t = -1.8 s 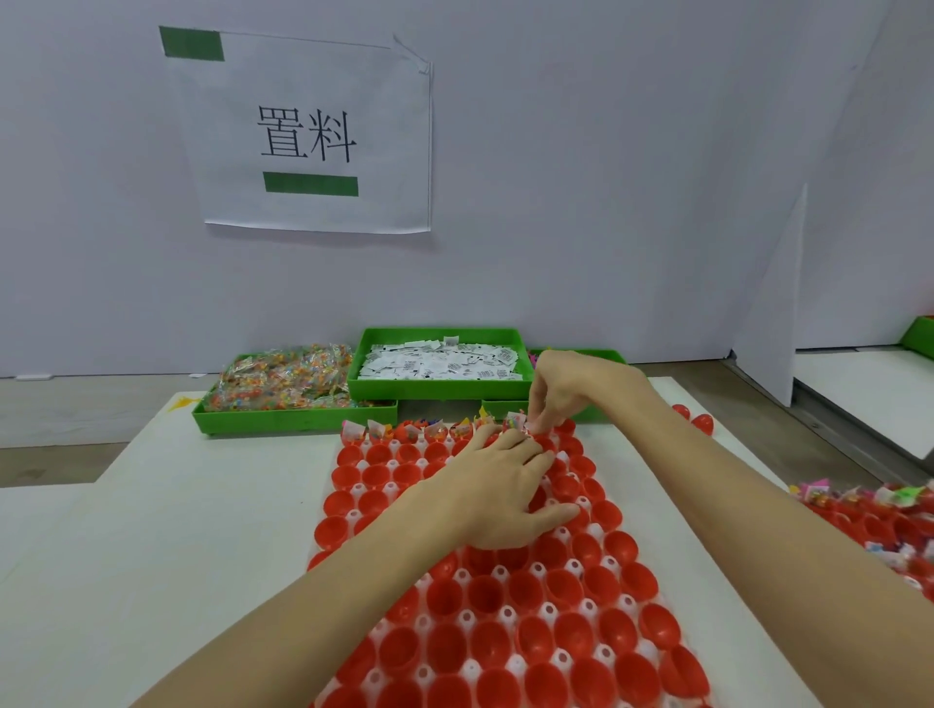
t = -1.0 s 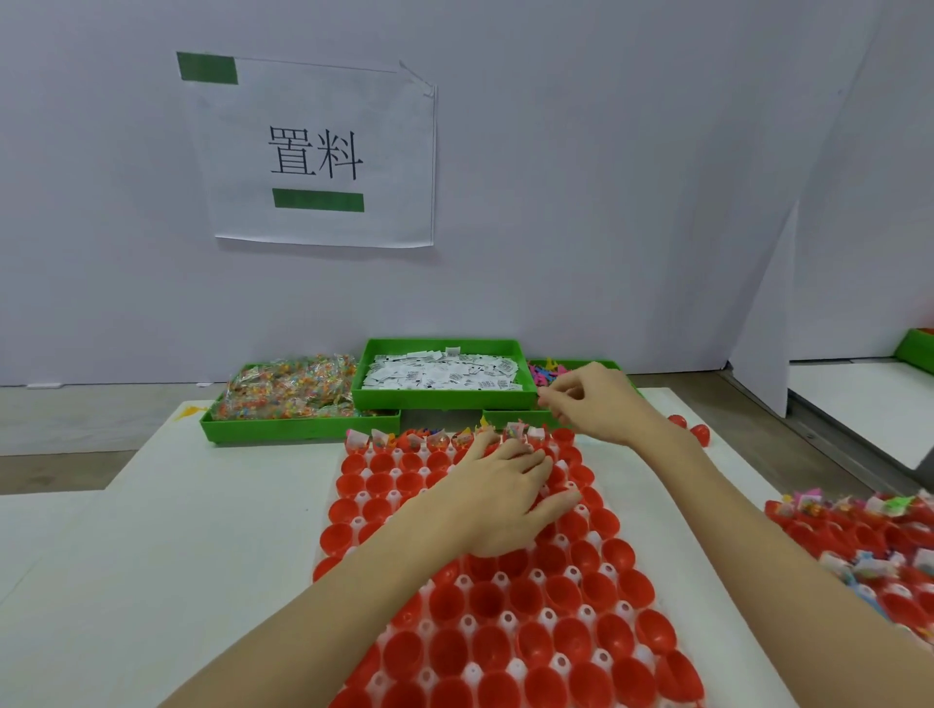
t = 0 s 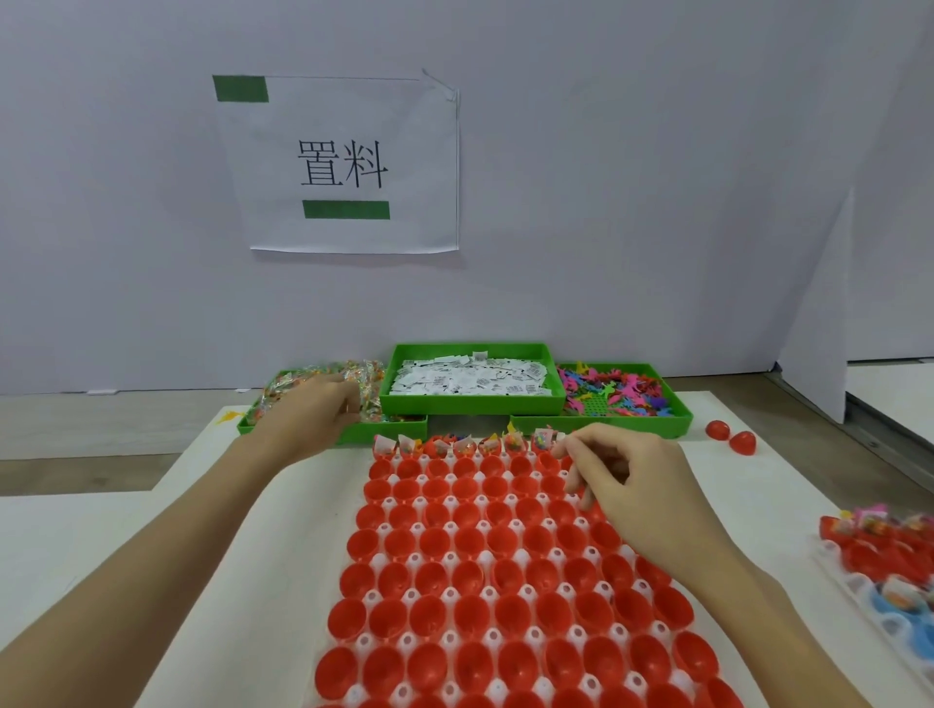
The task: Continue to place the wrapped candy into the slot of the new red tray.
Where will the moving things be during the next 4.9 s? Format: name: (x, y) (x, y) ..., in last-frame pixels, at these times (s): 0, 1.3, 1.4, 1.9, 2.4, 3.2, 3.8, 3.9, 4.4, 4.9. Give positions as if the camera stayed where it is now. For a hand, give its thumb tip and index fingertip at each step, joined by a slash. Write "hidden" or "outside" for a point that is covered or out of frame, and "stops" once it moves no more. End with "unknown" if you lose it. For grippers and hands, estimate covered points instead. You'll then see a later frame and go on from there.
clear-wrapped colorful candy: hidden (344, 464) (346, 490) (289, 488) (332, 501) (418, 526) (402, 511) stops
small white paper slip: hidden hidden hidden hidden hidden (423, 509) (403, 525) stops
left hand: (351, 413)/(347, 418) (376, 461)/(377, 441) (377, 485)/(368, 454) (311, 461)/(326, 498) (319, 472)/(349, 480) (409, 530)/(411, 517) (394, 524)/(391, 506) (396, 518)/(387, 477) (386, 512)/(393, 487) (389, 513)/(395, 488)
right hand: (569, 439)/(552, 454) (570, 442)/(552, 444) (558, 428)/(539, 429) (514, 386)/(522, 386) (509, 378)/(516, 378) (430, 527)/(423, 517) (477, 475)/(458, 469) (544, 412)/(525, 409) (608, 412)/(628, 406) (613, 392)/(613, 393)

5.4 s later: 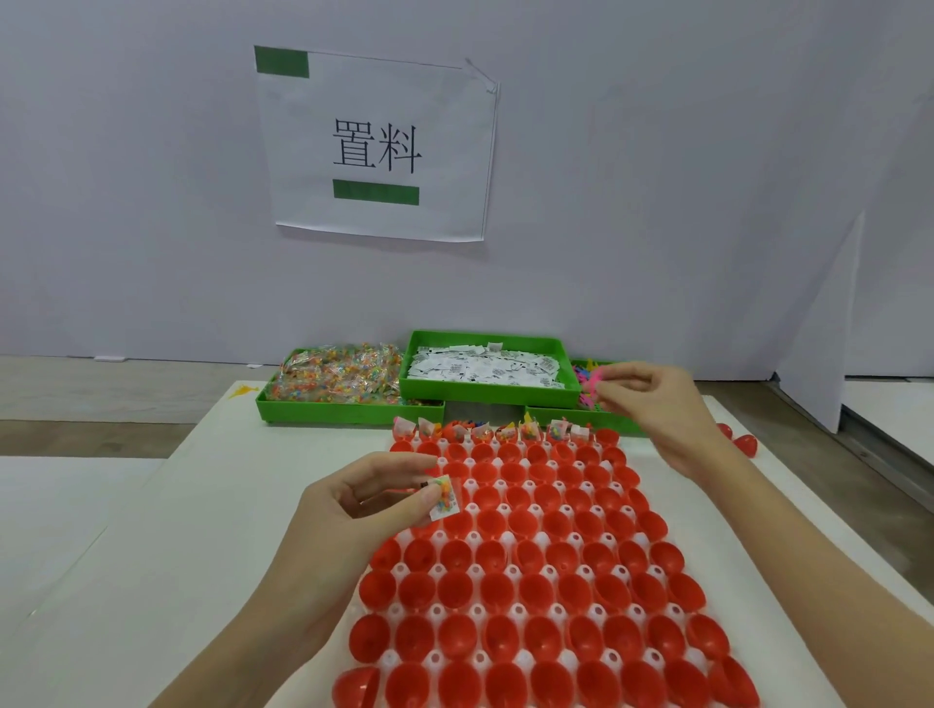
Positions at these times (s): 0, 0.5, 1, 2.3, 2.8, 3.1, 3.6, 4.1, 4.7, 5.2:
clear-wrapped colorful candy: (444, 492) (487, 525) (524, 503) (610, 437) stops
small white paper slip: (445, 504) (481, 515) (520, 497) (608, 435) (606, 435) (609, 433) (614, 429) hidden hidden hidden
small pink plastic toy: (593, 381) (482, 498) (516, 484) hidden hidden hidden hidden hidden hidden hidden
left hand: (441, 494)/(432, 463) (477, 531)/(472, 506) (518, 512)/(514, 488) (639, 490)/(614, 459) (642, 485)/(608, 464) (633, 472)/(607, 465) (619, 443)/(611, 482) (358, 387)/(358, 387) (372, 389)/(367, 392) (366, 390)/(367, 385)
right hand: (591, 389)/(592, 376) (486, 519)/(481, 502) (515, 505)/(513, 488) (611, 428)/(607, 427) (609, 422)/(606, 425) (608, 434)/(608, 427) (644, 402)/(632, 411) (642, 405)/(621, 413) (631, 439)/(611, 408) (613, 432)/(608, 431)

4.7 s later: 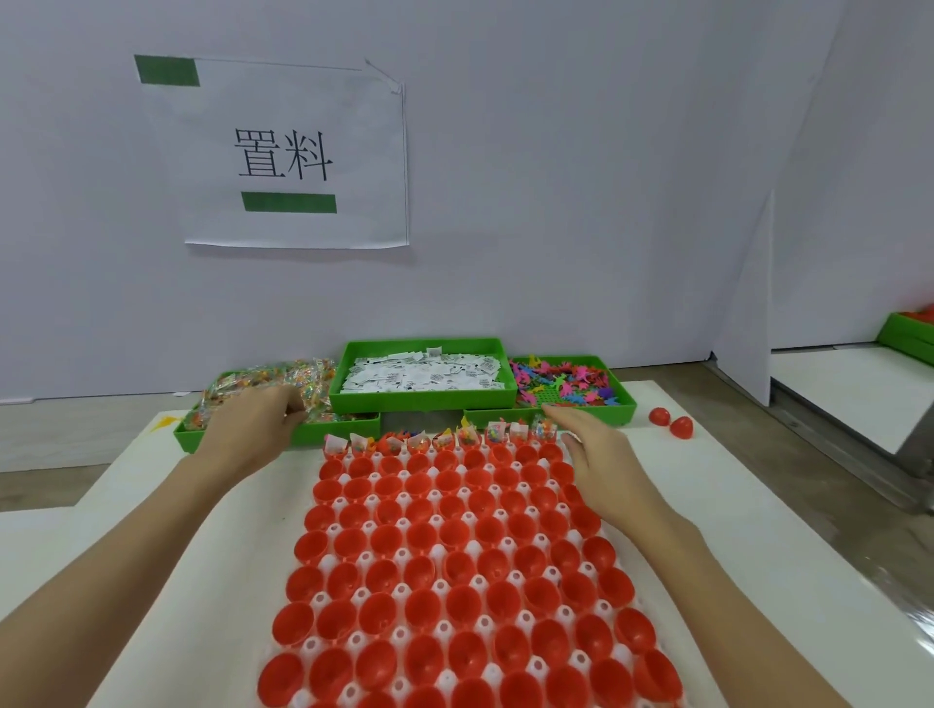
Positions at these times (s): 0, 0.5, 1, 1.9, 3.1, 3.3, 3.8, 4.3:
clear-wrapped colorful candy: hidden (299, 405) (294, 422) (299, 504) (373, 548) (380, 551) (386, 563) (374, 546)
small white paper slip: hidden hidden hidden hidden (397, 518) (375, 530) (378, 558) (375, 538)
left hand: (300, 407)/(296, 411) (294, 409)/(294, 404) (299, 426)/(293, 422) (295, 497)/(300, 479) (368, 557)/(365, 534) (368, 547)/(365, 522) (375, 565)/(371, 542) (371, 556)/(362, 534)
right hand: (564, 433)/(544, 404) (549, 428)/(544, 428) (554, 435)/(550, 427) (479, 385)/(481, 377) (416, 517)/(414, 518) (388, 544)/(383, 546) (398, 556)/(384, 562) (382, 545)/(374, 539)

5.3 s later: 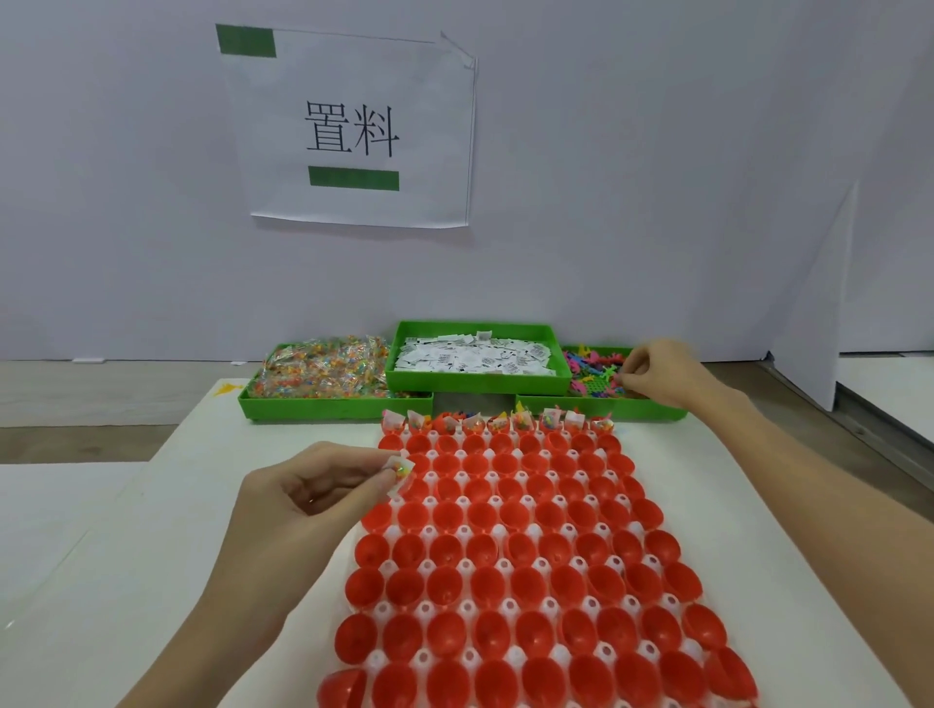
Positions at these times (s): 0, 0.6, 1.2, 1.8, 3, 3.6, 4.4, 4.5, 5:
clear-wrapped colorful candy: (400, 472) (429, 494) (448, 511) (448, 516) hidden (382, 467) stops
small white paper slip: (400, 477) (430, 499) (449, 516) (453, 513) hidden (379, 465) stops
left hand: (394, 482)/(395, 460) (421, 501)/(419, 479) (440, 515)/(435, 499) (418, 486)/(432, 479) (380, 502)/(406, 502) (380, 501)/(410, 495) (371, 496)/(399, 484) (363, 489)/(389, 480) (358, 466)/(394, 470)
right hand: (618, 379)/(625, 382) (473, 470)/(474, 458) (470, 494)/(448, 502) (454, 512)/(455, 506) (383, 451)/(399, 453) (385, 460)/(384, 455) (384, 423)/(387, 432) (423, 387)/(419, 410) (568, 387)/(540, 420)

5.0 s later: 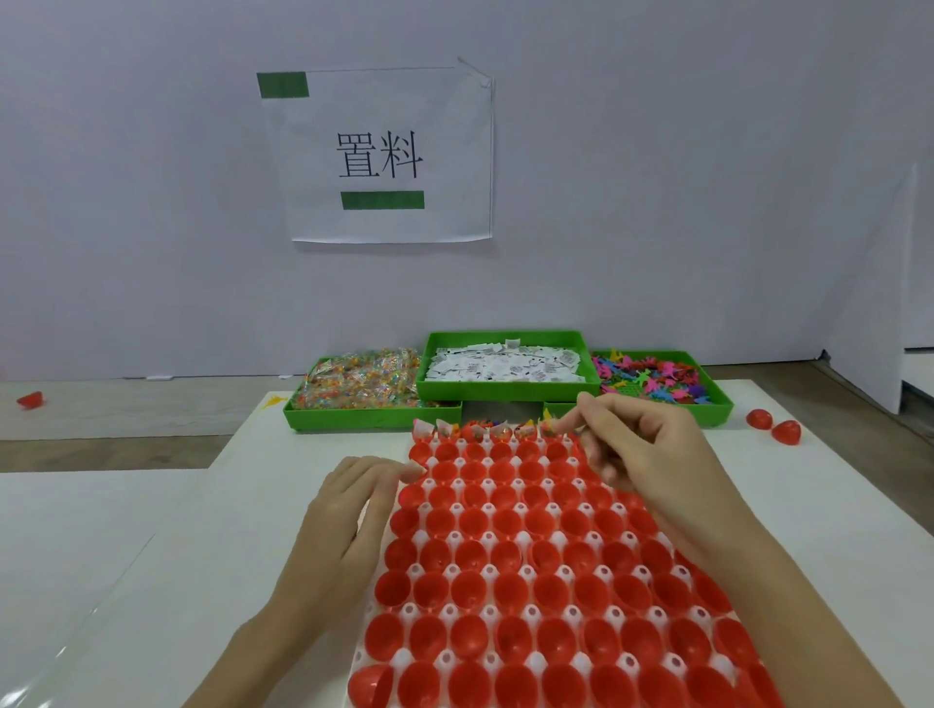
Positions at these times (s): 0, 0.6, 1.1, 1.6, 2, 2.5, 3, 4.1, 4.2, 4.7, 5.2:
clear-wrapped colorful candy: hidden hidden (410, 454) (407, 471) (442, 474) (470, 503) (474, 509) (458, 495) (457, 495) (466, 506) (478, 527)
small white paper slip: hidden hidden hidden hidden (507, 412) (483, 493) (482, 512) (455, 489) (455, 489) (463, 508) (473, 519)
small blue plastic toy: hidden hidden hidden hidden hidden hidden hidden hidden (662, 368) (509, 483) (479, 509)
left hand: (384, 473)/(420, 477) (359, 396)/(373, 398) (390, 451)/(413, 451) (401, 471)/(418, 477) (439, 476)/(440, 469) (459, 504)/(471, 469) (465, 515)/(468, 492) (452, 501)/(448, 493) (452, 501)/(447, 492) (464, 512)/(459, 501) (476, 528)/(472, 511)
right hand: (583, 395)/(557, 428) (604, 400)/(580, 437) (598, 417)/(582, 394) (518, 389)/(514, 379) (507, 401)/(503, 395) (485, 472)/(472, 460) (485, 488)/(452, 426) (658, 382)/(665, 378) (663, 371)/(664, 369) (515, 468)/(499, 463) (484, 508)/(475, 508)

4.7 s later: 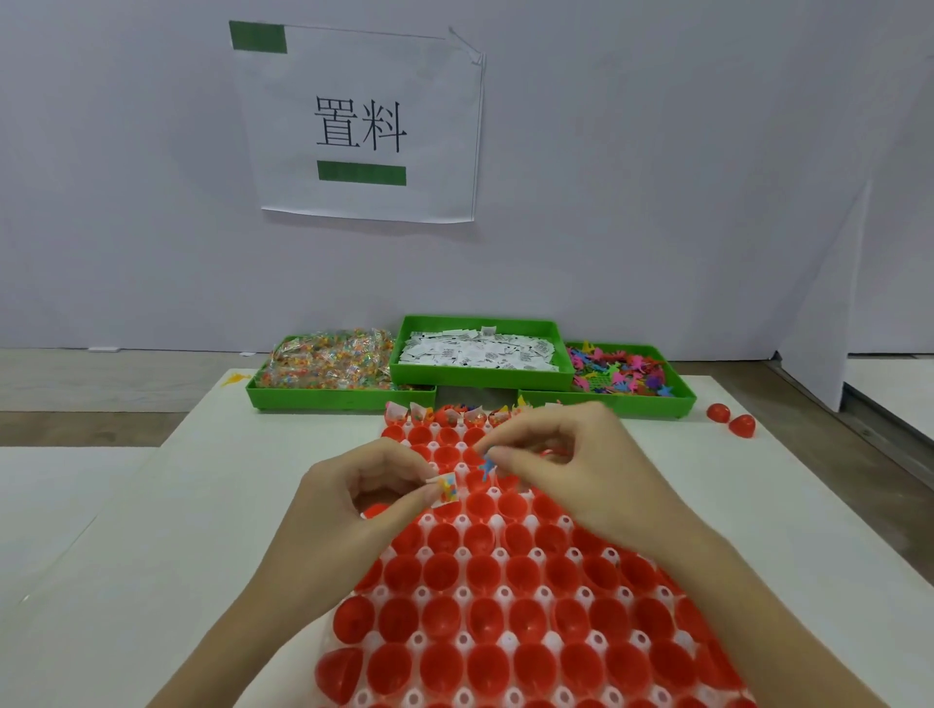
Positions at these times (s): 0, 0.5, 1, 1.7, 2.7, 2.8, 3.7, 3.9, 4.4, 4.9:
clear-wrapped colorful candy: (445, 488) (458, 509) (463, 512) (436, 454) (415, 457) stops
small white paper slip: (442, 489) (453, 500) (468, 498) (430, 444) (411, 452) stops
small blue plastic toy: (487, 466) (457, 491) (477, 491) (442, 430) hidden hidden (427, 446) stops
left hand: (441, 494)/(437, 483) (454, 510)/(450, 493) (458, 507)/(449, 491) (426, 507)/(427, 496) (428, 512)/(428, 497) (426, 511)/(426, 497) (424, 504)/(426, 487) (416, 494)/(422, 485) (312, 417)/(322, 379) (304, 387)/(313, 383)
right hand: (494, 452)/(478, 446) (462, 490)/(453, 490) (471, 509)/(463, 492) (435, 441)/(430, 426) (419, 437)/(408, 437) (417, 438)/(407, 441) (479, 411)/(468, 423) (547, 428)/(527, 439) (568, 422)/(546, 435) (574, 418)/(555, 431)

